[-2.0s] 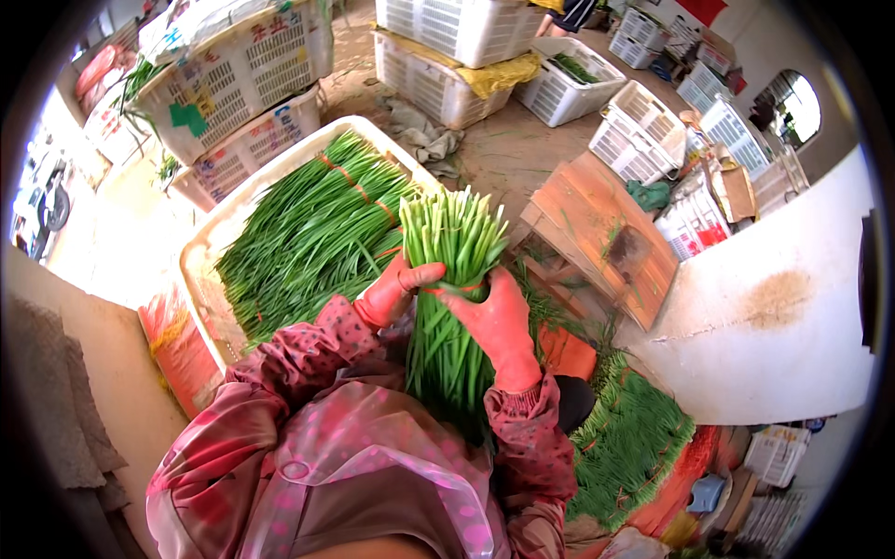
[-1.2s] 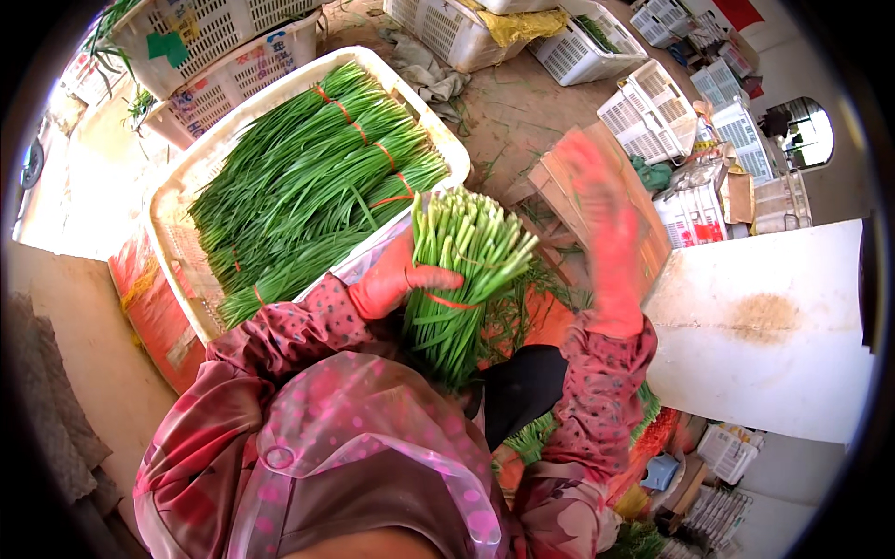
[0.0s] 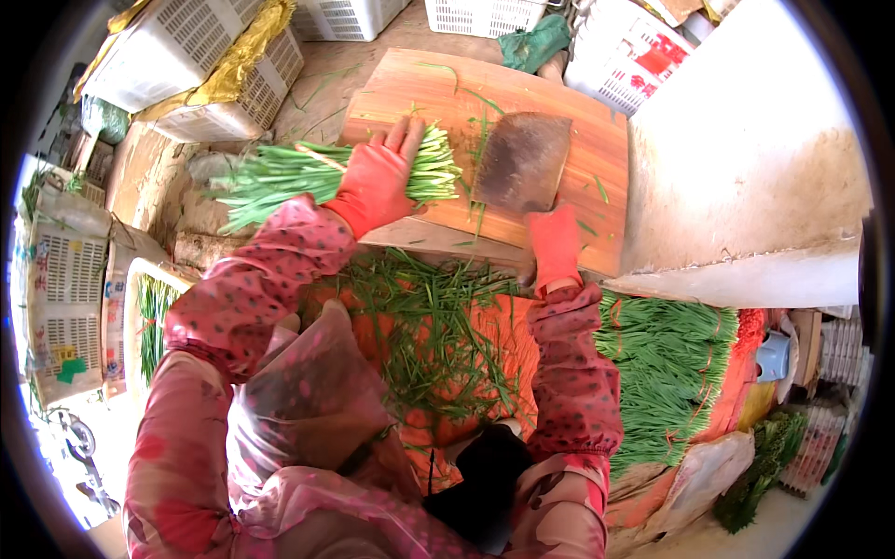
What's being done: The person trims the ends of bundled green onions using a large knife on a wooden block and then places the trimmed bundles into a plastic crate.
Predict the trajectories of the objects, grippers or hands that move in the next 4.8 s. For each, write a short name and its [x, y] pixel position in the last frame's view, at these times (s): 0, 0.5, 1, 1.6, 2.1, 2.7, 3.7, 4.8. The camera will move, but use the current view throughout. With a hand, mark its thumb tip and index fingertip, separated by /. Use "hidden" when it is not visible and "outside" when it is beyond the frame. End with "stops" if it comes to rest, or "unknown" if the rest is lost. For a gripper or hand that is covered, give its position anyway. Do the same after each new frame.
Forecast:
green onion bundle with red tie: [336, 177] [341, 179] [331, 183] [339, 184] [338, 199] [312, 398] [150, 425] [235, 464]
large cleaver with wooden handle: [523, 170] [510, 162] [478, 166] [457, 136] [506, 191] stops
left hand: [416, 195]/[417, 117] [412, 198]/[411, 149] [417, 197]/[417, 157] [424, 196]/[426, 153] [376, 205]/[362, 125] [269, 478]/[218, 369] [271, 474]/[257, 459] [240, 492]/[231, 478]
right hand: [529, 214]/[542, 210] [526, 250]/[534, 247] [507, 249]/[522, 256] [480, 178]/[488, 189] [530, 224]/[563, 212] [310, 433]/[317, 363] [152, 434]/[121, 402] [252, 460]/[235, 457]

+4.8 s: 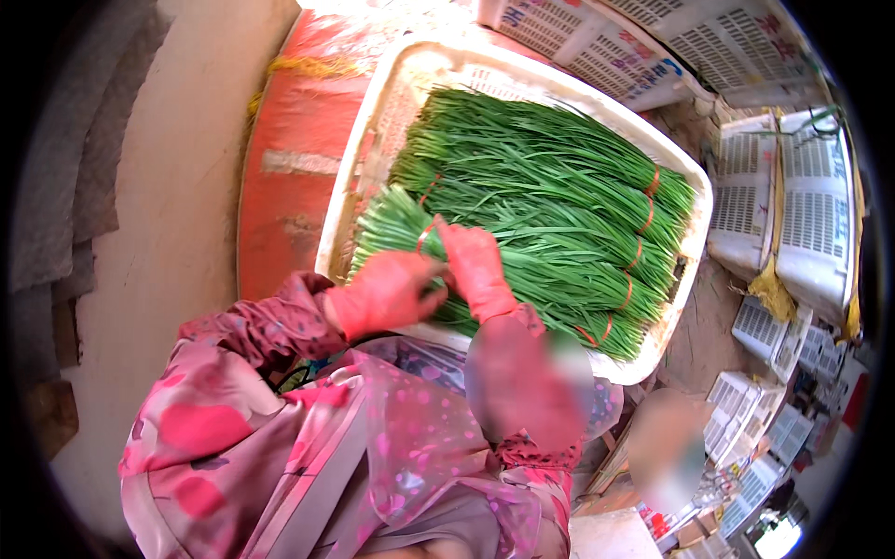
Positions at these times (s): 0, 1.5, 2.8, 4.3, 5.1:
green onion bundle with red tie: [454, 259] [456, 290] hidden hidden hidden
green onion bundle with red tie: hidden hidden hidden [440, 504] [539, 556]
left hand: [436, 300]/[445, 271] [461, 159]/[463, 153] [422, 241]/[442, 214] [458, 535]/[476, 533] outside/[559, 557]
right hand: [449, 267]/[444, 228] [477, 321]/[503, 295] [539, 462]/[569, 461] [446, 508]/[437, 505] [493, 545]/[506, 547]

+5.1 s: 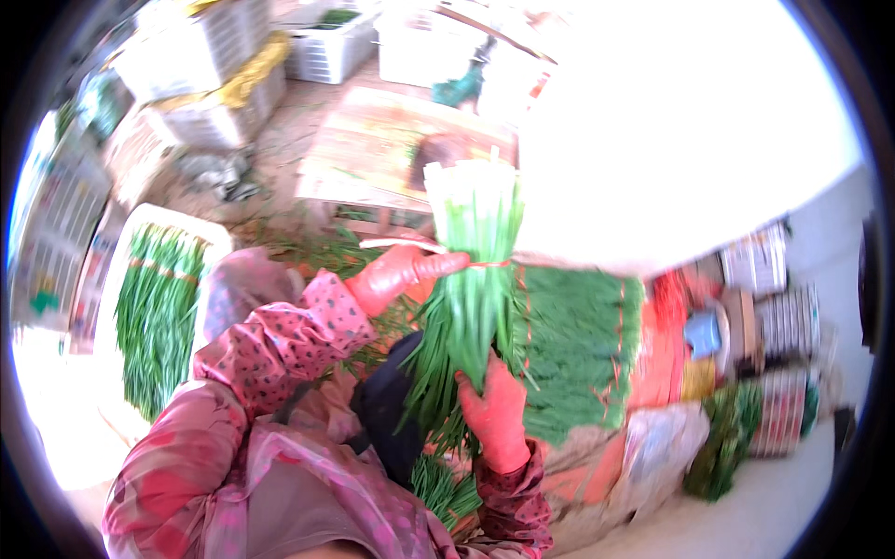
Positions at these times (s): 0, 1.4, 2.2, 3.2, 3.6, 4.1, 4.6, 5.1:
green onion bundle with red tie: [468, 293] [330, 262] [334, 188] [330, 190] [332, 189] [338, 178] [361, 178] [305, 147]
left hand: [466, 263]/[476, 253] [286, 168]/[305, 174] [276, 159]/[288, 159] [281, 169]/[296, 166] [283, 171]/[297, 167] [277, 141]/[288, 140] [291, 159]/[308, 156] [323, 136]/[320, 110]
right hand: [456, 372]/[478, 343] [382, 270]/[374, 261] [321, 227]/[327, 213] [342, 240]/[334, 208] [334, 230]/[327, 209] [343, 267]/[355, 270] [297, 235]/[303, 235] [439, 214]/[456, 208]

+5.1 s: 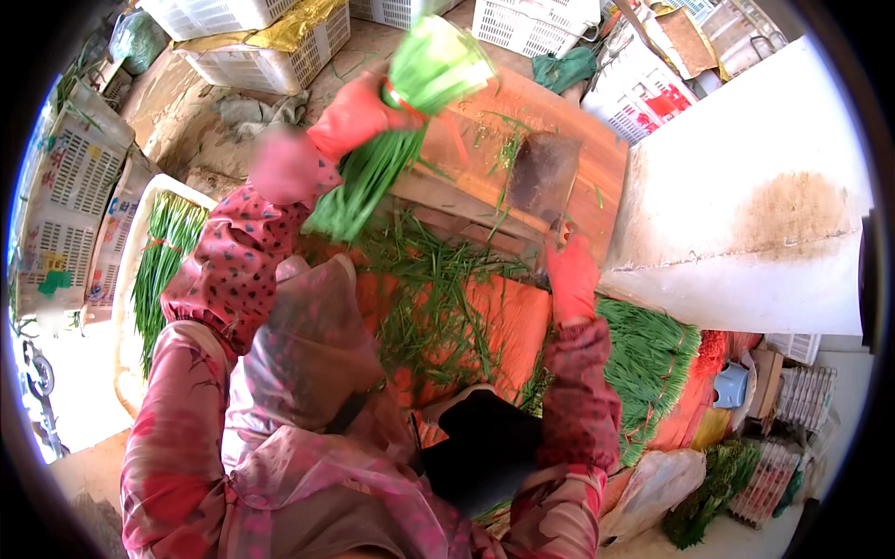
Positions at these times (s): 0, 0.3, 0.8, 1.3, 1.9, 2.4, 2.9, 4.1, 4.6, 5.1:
large cleaver with wooden handle: [543, 179] [543, 179] [543, 179] [543, 179] [582, 182] [543, 180] [538, 167] [552, 163] [558, 182] [558, 182]
green onion bundle with red tie: [392, 129] [416, 118] [421, 142] [425, 157] [418, 157] [410, 165] [401, 168] [429, 169] [445, 214] [380, 386]
left hand: [421, 120]/[419, 79] [439, 139]/[455, 93] [424, 112]/[398, 107] [401, 127]/[391, 122] [488, 185]/[480, 144] [486, 188]/[481, 154] [488, 184]/[485, 169] [470, 188]/[484, 138] [476, 216]/[458, 133] [407, 368]/[396, 265]
right hand: [543, 240]/[561, 236] [540, 229]/[559, 229] [559, 248]/[531, 252] [518, 240]/[498, 240] [559, 262]/[559, 262] [541, 267]/[546, 264] [541, 234]/[541, 244] [550, 196]/[547, 206] [534, 223]/[570, 180] [416, 264]/[415, 263]

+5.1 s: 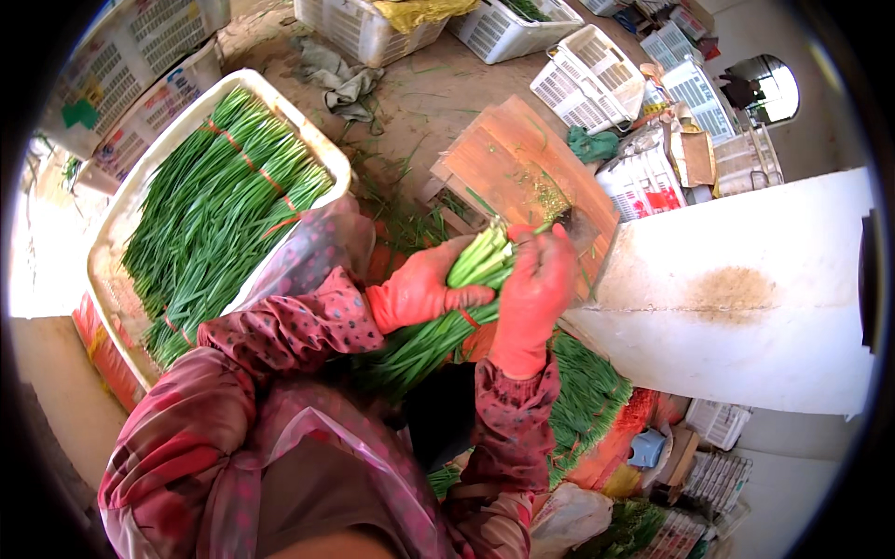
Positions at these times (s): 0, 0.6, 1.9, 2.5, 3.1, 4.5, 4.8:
green onion bundle with red tie: [447, 314] [327, 246] [213, 175] [166, 274] [185, 274] hidden hidden
left hand: [486, 299]/[478, 234] [324, 172]/[319, 151] [187, 288]/[189, 292] [207, 308]/[187, 306] [175, 292]/[164, 292] [488, 410]/[514, 396] [479, 433]/[508, 431]
right hand: [515, 233]/[515, 232] [392, 280]/[424, 225] [248, 172]/[221, 140] [180, 265]/[156, 260] [191, 293]/[164, 276] [413, 535]/[416, 530] [426, 492]/[423, 486]

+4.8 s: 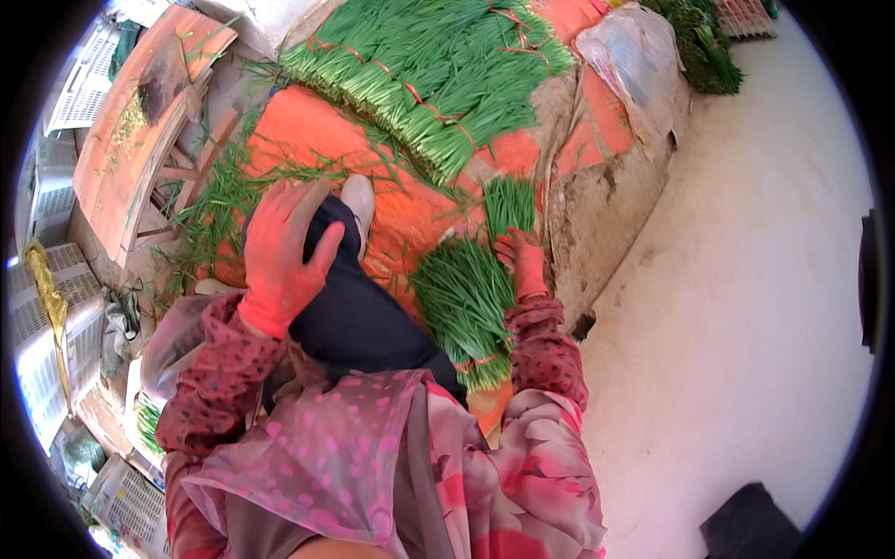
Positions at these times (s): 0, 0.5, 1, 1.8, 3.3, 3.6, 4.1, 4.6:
green onion bundle with red tie: [482, 133] [474, 114] [468, 118] [145, 293] [180, 356] [167, 364] [154, 354] [166, 375]
left hand: [332, 226]/[327, 182] [320, 243]/[315, 198] [331, 240]/[313, 193] [149, 294]/[139, 263] [207, 315]/[196, 289] [177, 331]/[175, 307] [140, 375]/[138, 324] [178, 352]/[164, 332]
right hand: [513, 230]/[508, 227] [472, 134]/[471, 138] [487, 136]/[491, 128] [206, 248]/[207, 193] [158, 312]/[145, 303] [117, 158]/[151, 181] [185, 290]/[186, 271] [198, 326]/[188, 298]

